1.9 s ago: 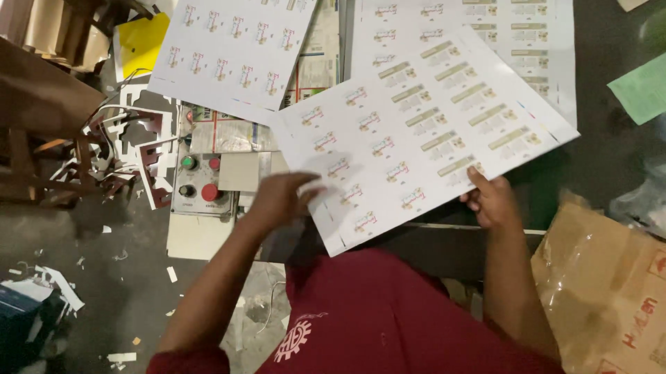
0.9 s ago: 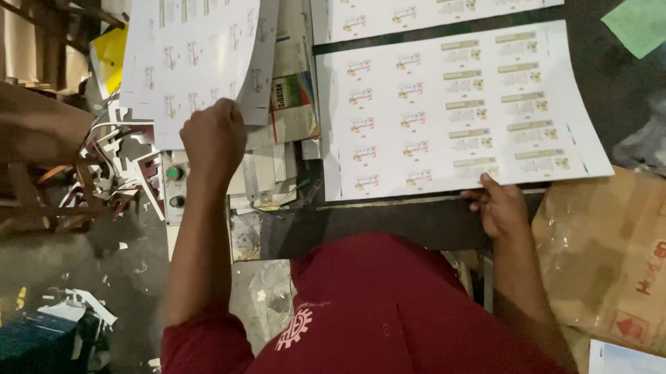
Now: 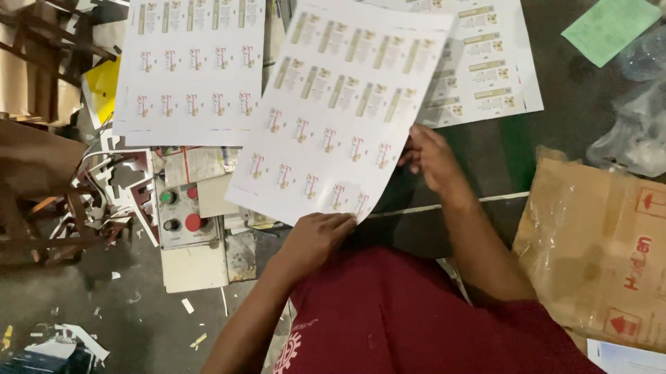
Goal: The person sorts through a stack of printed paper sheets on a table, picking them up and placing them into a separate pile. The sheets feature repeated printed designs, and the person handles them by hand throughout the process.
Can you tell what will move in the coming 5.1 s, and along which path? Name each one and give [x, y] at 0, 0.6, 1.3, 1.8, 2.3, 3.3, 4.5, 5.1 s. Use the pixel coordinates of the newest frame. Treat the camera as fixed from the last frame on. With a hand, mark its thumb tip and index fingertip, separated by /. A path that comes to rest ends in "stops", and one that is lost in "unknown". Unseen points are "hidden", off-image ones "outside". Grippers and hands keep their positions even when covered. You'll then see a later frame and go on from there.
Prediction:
white printed label sheet: [338, 112] [346, 118] [424, 117] [433, 85] [409, 37] [409, 37] hidden hidden
white printed label sheet: [193, 47] [193, 47] [174, 62] [189, 47] [292, 94] [446, 125] [421, 57] [421, 57]
white printed label sheet: hidden hidden hidden hidden [169, 46] [182, 50] [286, 107] [430, 116]
left hand: [342, 236]/[352, 221] [335, 195]/[331, 182] [244, 127]/[242, 132] [220, 114]/[222, 122] [324, 208]/[331, 188] [236, 127]/[218, 137] [337, 219]/[337, 207] [257, 144]/[250, 137]
right hand: [413, 129]/[400, 133] [422, 131]/[415, 139] [469, 173]/[465, 169] [451, 142]/[442, 148] [383, 145]/[373, 143] [484, 180]/[483, 173] [375, 147]/[367, 143] [468, 167]/[464, 166]

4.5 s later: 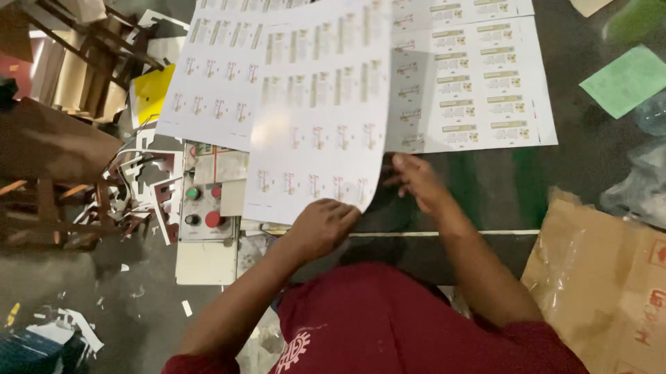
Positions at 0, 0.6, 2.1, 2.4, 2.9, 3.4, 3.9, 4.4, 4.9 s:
white printed label sheet: [323, 109] [451, 139] [440, 58] [440, 58] [440, 58] [440, 58] [440, 58] hidden hidden
white printed label sheet: [216, 60] [216, 60] [356, 124] [404, 152] [465, 154] [454, 143] [443, 58] stops
white printed label sheet: hidden hidden [229, 74] [229, 74] [224, 75] [238, 67] [282, 83] [411, 135] [469, 166]
left hand: [350, 225]/[352, 214] [284, 147]/[278, 140] [354, 238]/[363, 228] [344, 231]/[340, 226] [268, 140]/[243, 140] [257, 126]/[249, 127] [304, 164]/[306, 161] [336, 241]/[341, 224] [274, 139]/[252, 139]
right hand: [394, 163]/[387, 159] [483, 195]/[479, 193] [430, 158]/[417, 161] [462, 188]/[459, 188] [496, 216]/[492, 215] [470, 207]/[464, 209] [442, 200]/[433, 196] [452, 170]/[450, 164] [490, 221]/[493, 211]

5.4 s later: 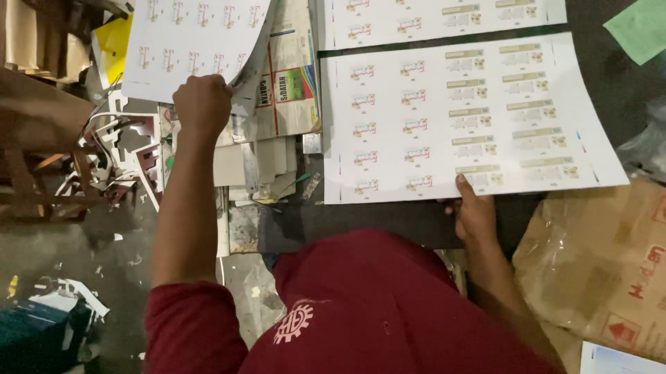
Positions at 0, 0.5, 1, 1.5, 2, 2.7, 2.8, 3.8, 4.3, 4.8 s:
white printed label sheet: [460, 119] outside outside outside outside outside outside hidden hidden hidden
white printed label sheet: [198, 29] [204, 24] [213, 39] [344, 100] [464, 112] [441, 78] [431, 9] stops
white printed label sheet: hidden hidden hidden [225, 44] [230, 37] [223, 42] [242, 58] [425, 120] [457, 124] [454, 101]
white printed label sheet: hidden hidden hidden [134, 32] [134, 32] [134, 32] [134, 32] [134, 32] [199, 33] [191, 41]
left hand: [230, 87]/[220, 95] [233, 95]/[215, 99] [250, 101]/[259, 97] [328, 241]/[333, 230] [316, 138]/[274, 106] [253, 130]/[257, 127] [275, 160]/[281, 155] [251, 109]/[233, 100] [221, 91]/[221, 99] [226, 111]/[226, 120]
right hand: [459, 177]/[458, 172] [453, 179]/[444, 173] [389, 160]/[380, 156] [408, 110]/[401, 114] [491, 174]/[491, 165] [460, 144]/[447, 146] [446, 158]/[434, 159] [484, 177]/[481, 171] [487, 200]/[484, 197] [479, 175]/[476, 174]

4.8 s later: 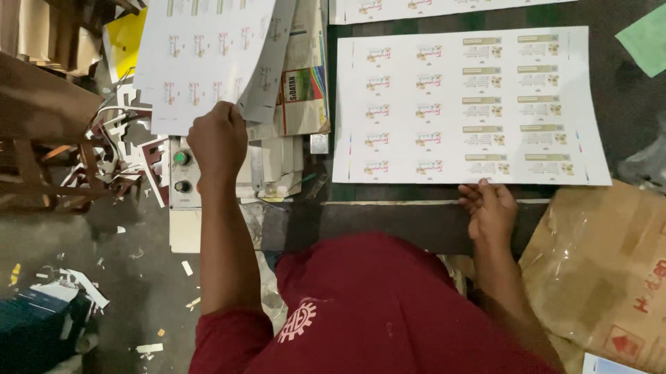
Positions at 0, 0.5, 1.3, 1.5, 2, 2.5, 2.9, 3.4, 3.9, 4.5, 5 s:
white printed label sheet: [465, 108] outside outside outside outside outside outside outside hidden hidden hidden
white printed label sheet: [203, 39] [213, 38] [333, 115] [422, 109] [454, 91] [447, 56] [426, 50] stops
white printed label sheet: hidden outside outside outside outside outside [146, 9] [175, 238] [370, 128] [431, 107] outside
white printed label sheet: hidden hidden hidden hidden hidden hidden hidden [178, 36] [178, 36] [212, 10] outside
left hand: [232, 108]/[232, 117] [265, 128]/[265, 128] [290, 184]/[290, 175] [249, 119]/[239, 107] [260, 101]/[245, 110] [247, 103]/[244, 106] [227, 99]/[229, 106] [312, 250]/[323, 234] [301, 220]/[298, 205] [263, 108]/[247, 113] [251, 102]/[246, 105]
right hand: [484, 181]/[481, 180] [458, 141]/[452, 139] [440, 134]/[434, 135] [482, 152]/[480, 149] [490, 176]/[486, 172] [469, 120]/[461, 120] [433, 177]/[425, 172] [404, 120]/[392, 124] [476, 159]/[469, 153] [501, 167]/[499, 161] [479, 157]/[474, 150]

